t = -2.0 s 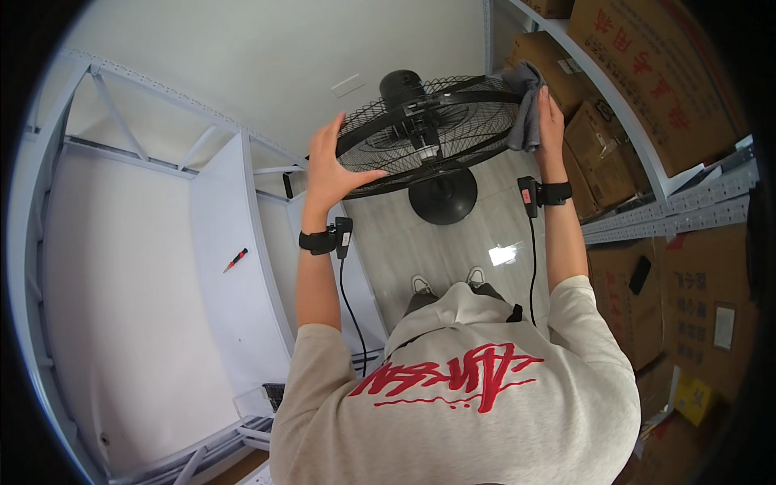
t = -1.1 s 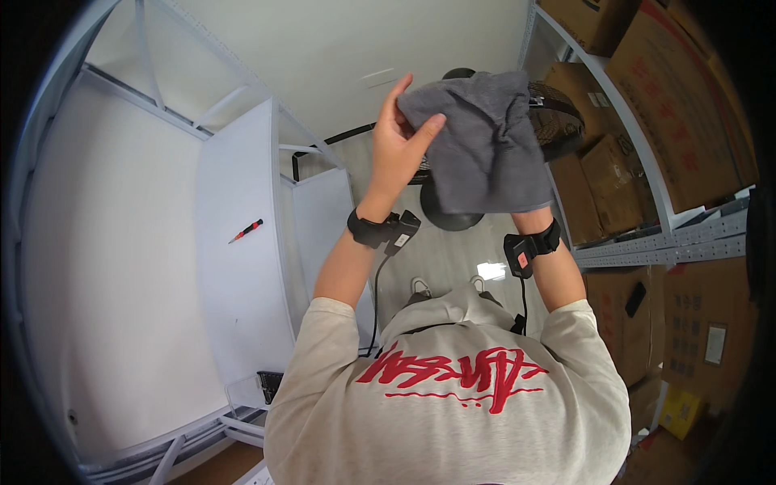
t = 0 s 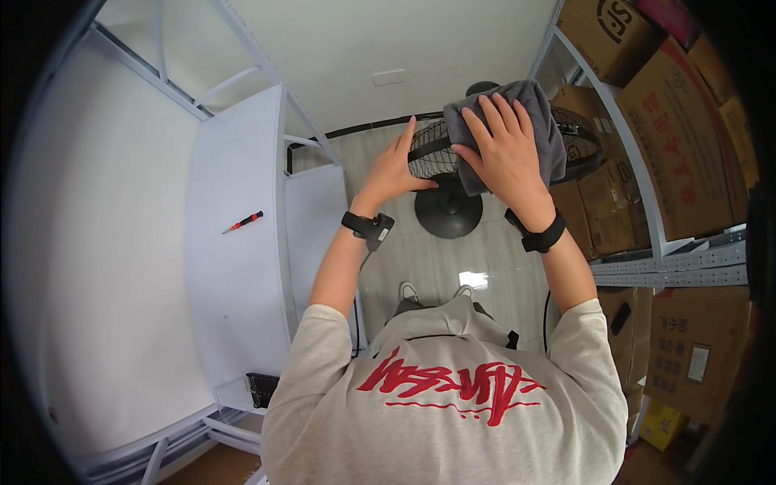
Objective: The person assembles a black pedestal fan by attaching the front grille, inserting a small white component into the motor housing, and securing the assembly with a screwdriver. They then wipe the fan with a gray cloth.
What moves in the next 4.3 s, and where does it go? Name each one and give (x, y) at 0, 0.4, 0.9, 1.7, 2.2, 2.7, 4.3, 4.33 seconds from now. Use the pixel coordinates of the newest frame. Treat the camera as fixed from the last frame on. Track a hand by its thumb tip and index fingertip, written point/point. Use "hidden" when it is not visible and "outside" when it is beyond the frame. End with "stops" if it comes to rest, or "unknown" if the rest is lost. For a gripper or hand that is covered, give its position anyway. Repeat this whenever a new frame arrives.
gray cloth: (507, 133) (505, 132) (504, 139) (498, 153) (484, 136) (465, 180) (374, 213) (374, 216)
left hand: (434, 186)/(411, 118) (432, 188)/(409, 120) (461, 127)/(446, 96) (450, 126)/(440, 100) (431, 110)/(420, 92) (471, 157)/(457, 135) (343, 195)/(346, 177) (343, 196)/(347, 178)
right hand: (461, 142)/(472, 109) (462, 128)/(469, 116) (525, 111)/(545, 100) (537, 139)/(540, 126) (526, 104)/(533, 90) (479, 170)/(467, 136) (414, 195)/(409, 172) (411, 199)/(404, 177)

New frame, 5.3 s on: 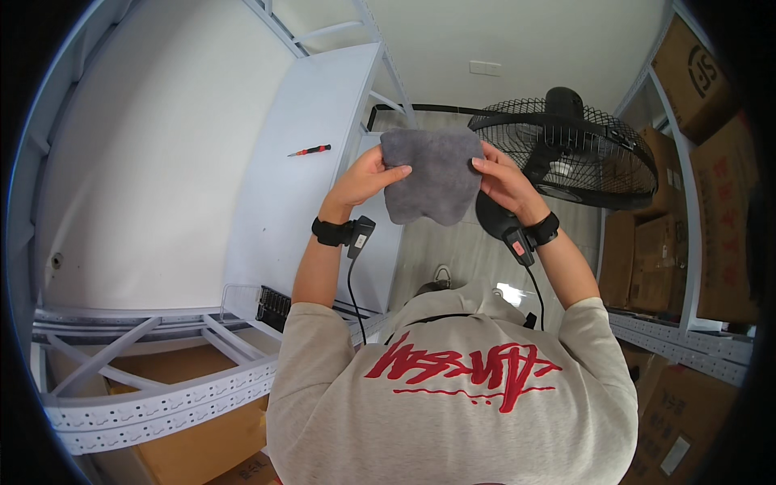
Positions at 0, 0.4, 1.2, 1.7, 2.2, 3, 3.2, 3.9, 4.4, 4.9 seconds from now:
gray cloth: (430, 175) (435, 180) (435, 168) (439, 177) (441, 171) (450, 159) (450, 176) (480, 181) (528, 135) (600, 194)
left hand: (408, 170)/(415, 144) (415, 176)/(418, 137) (410, 184)/(424, 154) (413, 179)/(425, 152) (396, 167)/(404, 159) (392, 160)/(397, 165) (395, 157)/(407, 163) (446, 148)/(459, 132) (516, 107)/(520, 83) (527, 158)/(542, 95)
right hand: (473, 158)/(455, 142) (463, 179)/(452, 160) (468, 175)/(458, 167) (460, 180)/(450, 161) (484, 171)/(470, 169) (482, 161)/(475, 162) (495, 161)/(484, 161) (524, 159)/(515, 163) (548, 117)/(563, 78) (621, 209)/(635, 197)

